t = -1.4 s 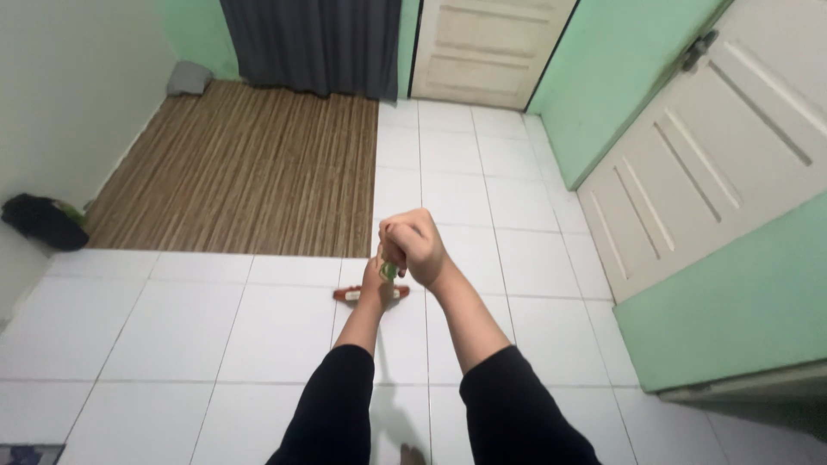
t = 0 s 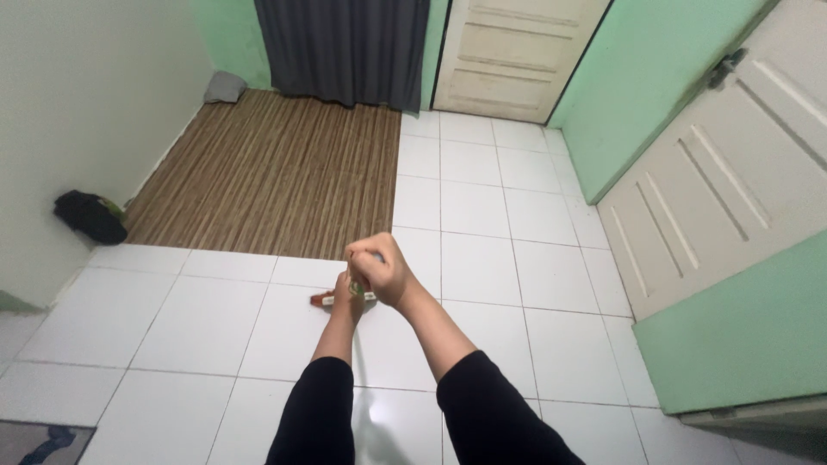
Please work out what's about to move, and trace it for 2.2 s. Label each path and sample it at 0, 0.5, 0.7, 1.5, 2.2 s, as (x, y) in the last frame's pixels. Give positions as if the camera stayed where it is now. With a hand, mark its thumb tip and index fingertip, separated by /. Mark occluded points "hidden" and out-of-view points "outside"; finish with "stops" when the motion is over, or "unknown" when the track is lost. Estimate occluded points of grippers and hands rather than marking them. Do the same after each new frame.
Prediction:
mop with green handle and red head: (354, 289) (326, 271) (326, 260) (234, 262) (226, 237)
left hand: (360, 259)/(370, 277) (339, 252)/(342, 264) (319, 245)/(347, 266) (287, 226)/(296, 242) (238, 223)/(263, 238)
right hand: (360, 259)/(368, 278) (308, 193)/(314, 229) (310, 167)/(324, 198) (220, 237)/(237, 254) (180, 152)/(191, 185)

